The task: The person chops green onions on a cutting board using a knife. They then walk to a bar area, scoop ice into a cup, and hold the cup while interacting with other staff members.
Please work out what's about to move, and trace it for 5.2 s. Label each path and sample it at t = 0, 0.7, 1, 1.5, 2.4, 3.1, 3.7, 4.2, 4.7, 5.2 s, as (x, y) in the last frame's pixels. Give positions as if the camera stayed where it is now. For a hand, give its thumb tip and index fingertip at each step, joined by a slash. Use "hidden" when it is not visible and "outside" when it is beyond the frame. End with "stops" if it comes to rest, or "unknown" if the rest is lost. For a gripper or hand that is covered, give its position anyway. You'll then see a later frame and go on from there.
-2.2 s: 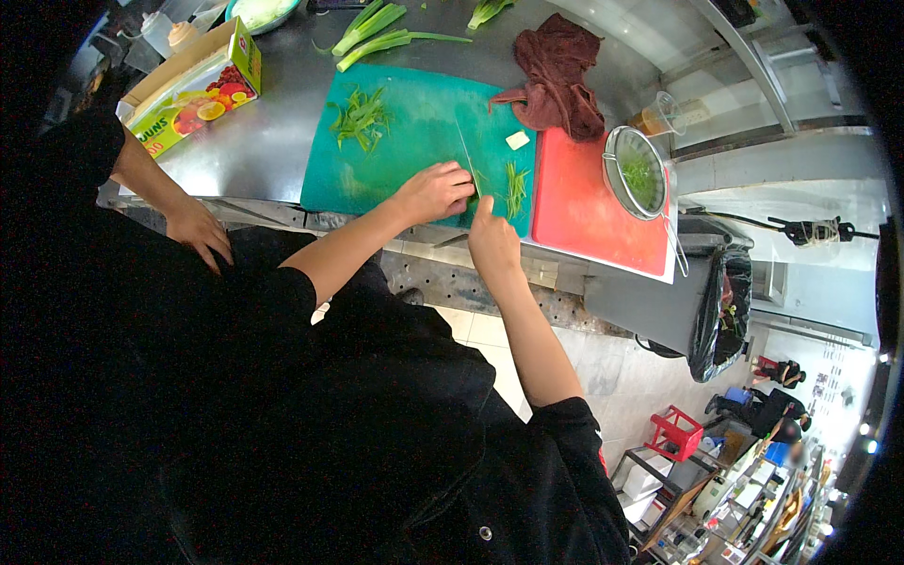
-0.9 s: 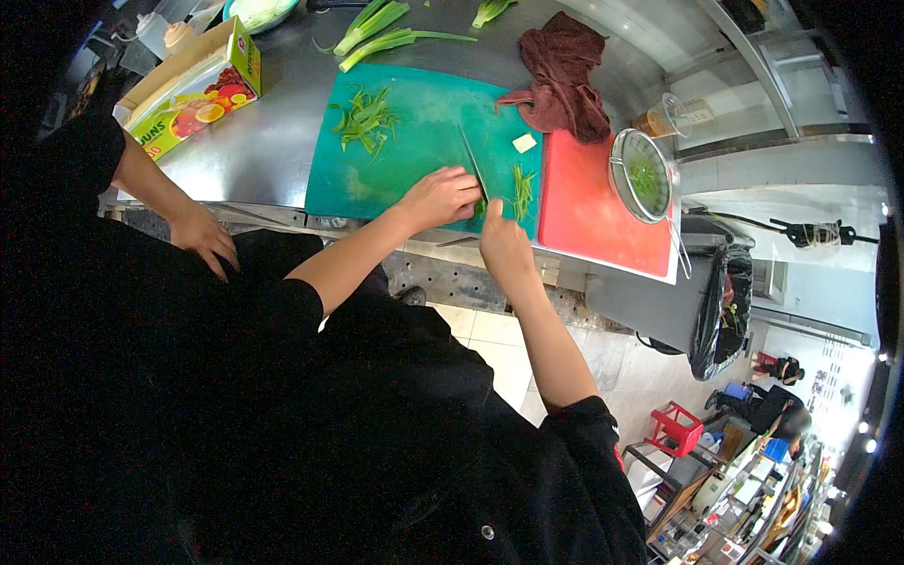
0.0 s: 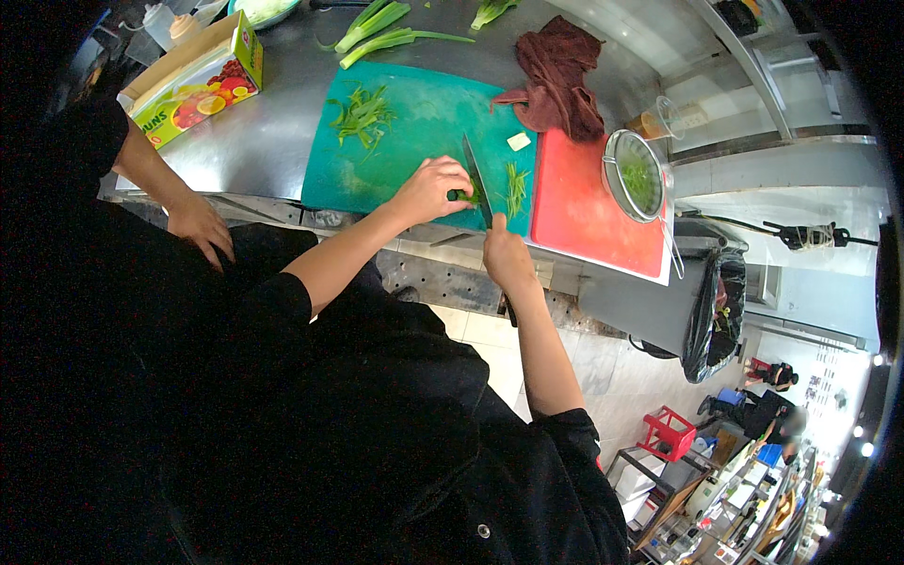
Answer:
kitchen knife with black handle: (482, 195) (482, 196) (478, 192) (478, 196) (474, 180) (483, 207) (483, 208) (471, 174) (478, 192) (472, 181)

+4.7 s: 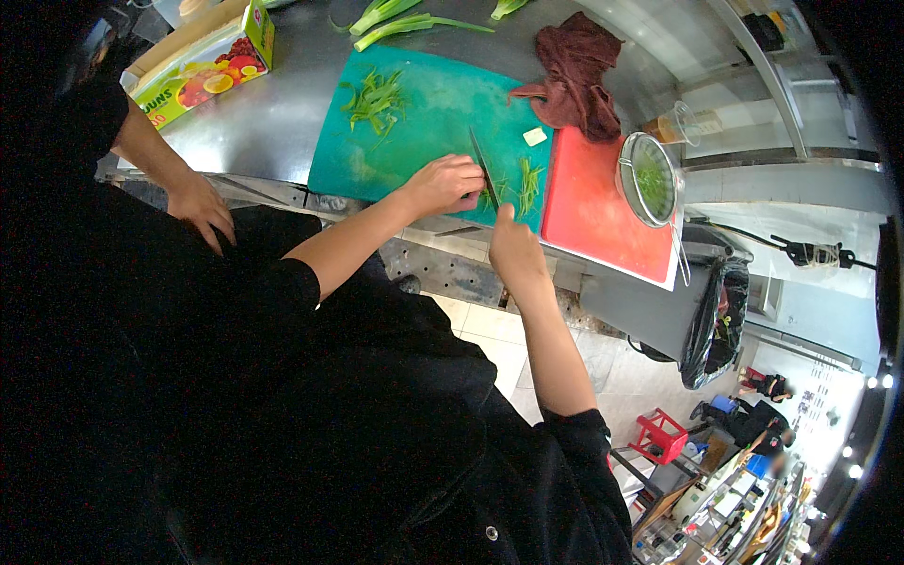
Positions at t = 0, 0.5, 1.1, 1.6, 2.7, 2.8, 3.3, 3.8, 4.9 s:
kitchen knife with black handle: (490, 185) (485, 174) (486, 171) (521, 175) (503, 205) (502, 206) (498, 218) (556, 258) (542, 161)
flat green onion leaf section: hidden hidden hidden (466, 173) (472, 128) stops
left hand: (472, 196)/(478, 188) (472, 196)/(478, 188) (473, 196)/(475, 189) (472, 180)/(471, 171) (517, 179)/(516, 171) (526, 169)/(529, 157) (513, 161)/(526, 142) (490, 143)/(494, 121) (546, 113)/(549, 97)
right hand: (500, 225)/(503, 216) (500, 223)/(503, 213) (494, 209)/(500, 204) (521, 211)/(531, 200) (509, 243)/(514, 223) (508, 245)/(513, 225) (506, 255)/(511, 238) (554, 278)/(555, 271) (578, 264)/(586, 252)

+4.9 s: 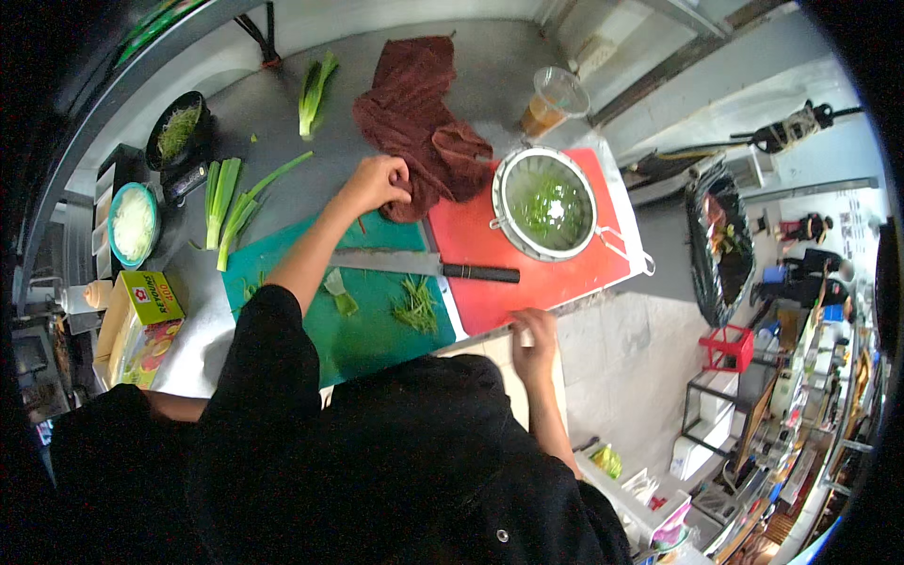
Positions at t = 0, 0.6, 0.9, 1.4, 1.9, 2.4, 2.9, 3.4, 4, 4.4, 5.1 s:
left hand: (408, 197)/(401, 177) (377, 241)/(385, 219) (378, 344)/(384, 326) (633, 317)/(641, 289) (682, 358)/(681, 356) (632, 349)/(627, 340) (661, 374)/(657, 366) (689, 375)/(686, 367) (709, 406)/(708, 399) (702, 431)/(699, 428) (699, 470)/(697, 468)
right hand: (518, 328)/(518, 316) (537, 406)/(533, 402) (600, 336)/(598, 329) (572, 374)/(573, 365) (599, 423)/(593, 423) (618, 437)/(620, 432) (635, 440)/(634, 436) (676, 424)/(673, 424) (667, 471)/(664, 469) (665, 483)/(662, 483) (677, 497)/(675, 495)

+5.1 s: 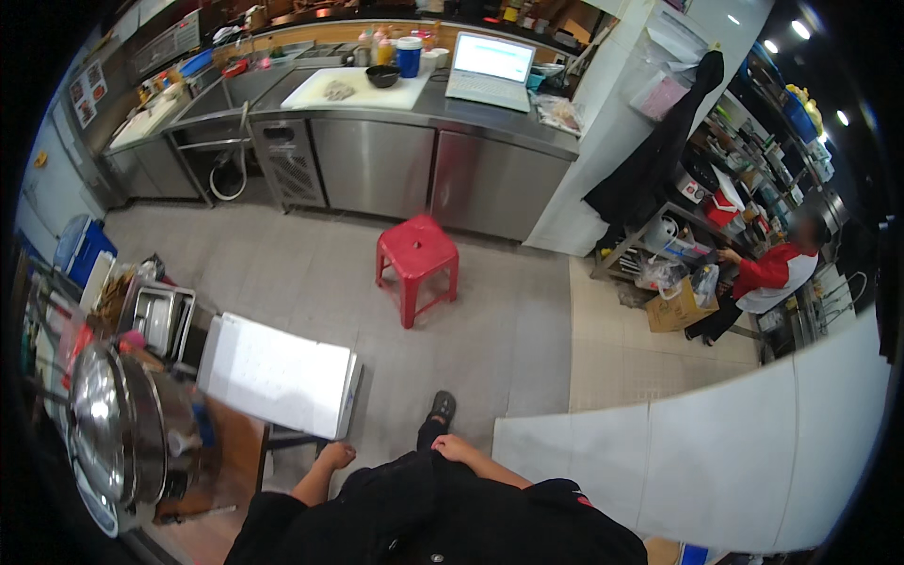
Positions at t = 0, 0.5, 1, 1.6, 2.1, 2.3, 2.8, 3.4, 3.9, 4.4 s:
left hand: (352, 450)/(353, 448) (375, 354)/(375, 353) (285, 254)/(285, 259) (248, 267)/(250, 277) (214, 230)/(217, 230) (169, 258)/(170, 261) (159, 236)/(160, 239) (154, 242)/(157, 252) (113, 209)/(111, 209) (82, 212)/(77, 215)
right hand: (438, 442)/(435, 441) (461, 320)/(459, 314) (376, 239)/(373, 239) (311, 181)/(311, 183) (230, 190)/(225, 195) (207, 195)/(208, 198) (108, 117)/(106, 117) (102, 179)/(102, 181) (159, 190)/(166, 191) (106, 188)/(107, 192)

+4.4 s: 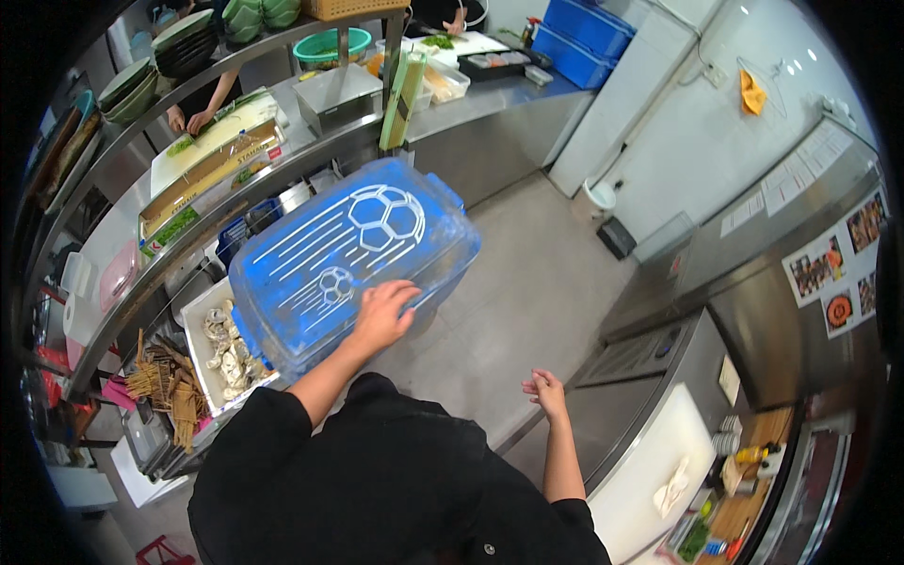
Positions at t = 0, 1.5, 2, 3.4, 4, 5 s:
left hand: (411, 318)/(416, 293) (474, 264)/(474, 226) (409, 403)/(399, 399) outside outside (131, 559)/(131, 557)
right hand: (531, 378)/(526, 376) (493, 259)/(485, 263) (422, 365)/(414, 368) (204, 483)/(209, 489) (167, 498)/(171, 497) (131, 497)/(134, 497)

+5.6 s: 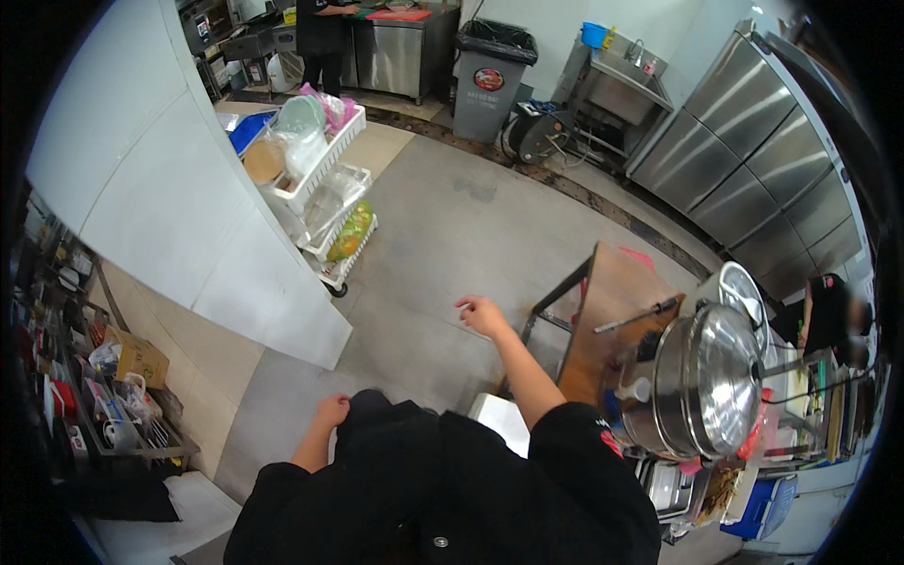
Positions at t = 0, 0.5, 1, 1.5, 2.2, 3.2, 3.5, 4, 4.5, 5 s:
clear plastic cup of amber drink: hidden hidden hidden hidden outside outside outside outside (298, 14) (227, 29)
left hand: (347, 405)/(348, 397) (335, 309)/(340, 299) (385, 275)/(394, 270) (421, 172)/(423, 171) (361, 124)/(359, 125) (325, 83)/(324, 84) (350, 100)/(346, 105) (320, 89)/(320, 92) (271, 79)/(271, 80) (218, 137)/(218, 144)
right hand: (462, 321)/(456, 313) (470, 411)/(469, 417) (448, 304)/(451, 308) (482, 179)/(482, 183) (430, 43)/(428, 46) (428, 1)/(430, 8) outside/(436, 3) outside (316, 27)/(313, 32) (236, 45)/(234, 49)

